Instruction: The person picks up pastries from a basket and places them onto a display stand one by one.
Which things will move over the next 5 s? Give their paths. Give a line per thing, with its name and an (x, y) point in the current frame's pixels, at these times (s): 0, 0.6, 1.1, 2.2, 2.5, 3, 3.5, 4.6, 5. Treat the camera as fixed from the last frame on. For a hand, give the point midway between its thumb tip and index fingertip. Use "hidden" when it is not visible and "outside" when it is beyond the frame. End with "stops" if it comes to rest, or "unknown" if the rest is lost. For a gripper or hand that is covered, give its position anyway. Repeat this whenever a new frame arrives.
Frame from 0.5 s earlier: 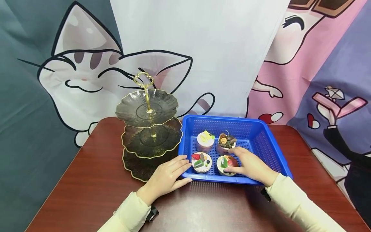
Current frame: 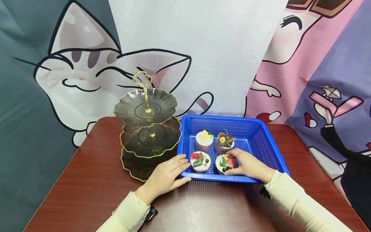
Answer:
fruit cupcake with strawberry, mint leaf and dark berries: (225, 164) (226, 164) (226, 164) (227, 162) (228, 160) (232, 152) (227, 145) (192, 141) (173, 140)
right hand: (226, 165) (227, 166) (227, 166) (228, 163) (229, 161) (234, 154) (230, 147) (192, 141) (174, 140)

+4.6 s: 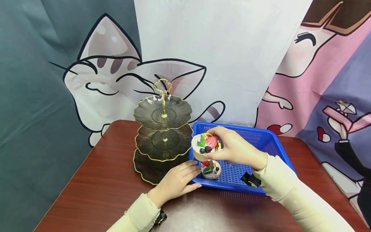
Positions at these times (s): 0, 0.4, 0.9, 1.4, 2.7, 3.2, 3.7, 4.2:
fruit cupcake with strawberry, mint leaf and dark berries: (205, 146) (186, 144) (172, 143) (162, 143) stops
right hand: (205, 147) (187, 144) (170, 144) (159, 141) (157, 137) (157, 136) (159, 137) (167, 139)

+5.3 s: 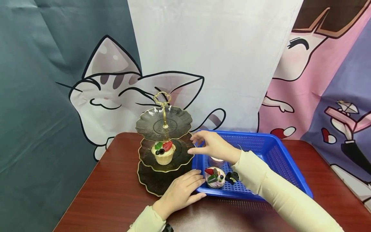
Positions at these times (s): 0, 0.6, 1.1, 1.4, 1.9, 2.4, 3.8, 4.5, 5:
right hand: (189, 147) (198, 149) (210, 158) (216, 163) (218, 170) (217, 175) (216, 179) stops

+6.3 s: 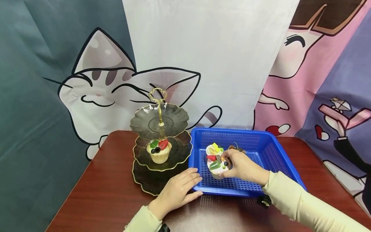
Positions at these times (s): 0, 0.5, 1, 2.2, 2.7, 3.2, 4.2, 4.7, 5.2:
pale pink frosted cupcake with strawberry and green sticks: (219, 165) (219, 159) (215, 153) (197, 142) (190, 141) (183, 143) (177, 141) stops
right hand: (221, 169) (221, 162) (218, 155) (200, 142) (191, 141) (184, 142) (176, 139) stops

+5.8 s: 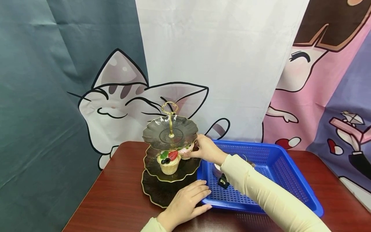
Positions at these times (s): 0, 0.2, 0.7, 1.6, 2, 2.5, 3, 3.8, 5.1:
pink cup dessert with white cream and yellow topping: (218, 170) (218, 170) (218, 170) (218, 170) (218, 170) (218, 170) (218, 170) (225, 164) (227, 163)
right hand: (185, 152) (187, 150) (192, 145) (204, 146) (210, 148) (216, 152) (220, 154) (221, 162) (222, 167)

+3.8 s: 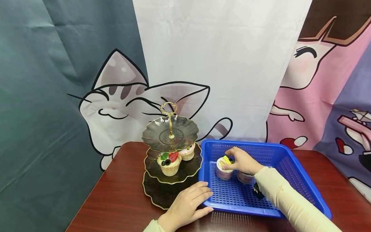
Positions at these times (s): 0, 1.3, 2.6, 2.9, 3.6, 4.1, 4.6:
pink cup dessert with white cream and yellow topping: (224, 168) (226, 167) (224, 165) (224, 163) (224, 159) (225, 156) (225, 152)
right hand: (223, 162) (224, 168) (223, 166) (223, 163) (224, 159) (225, 156) (225, 151)

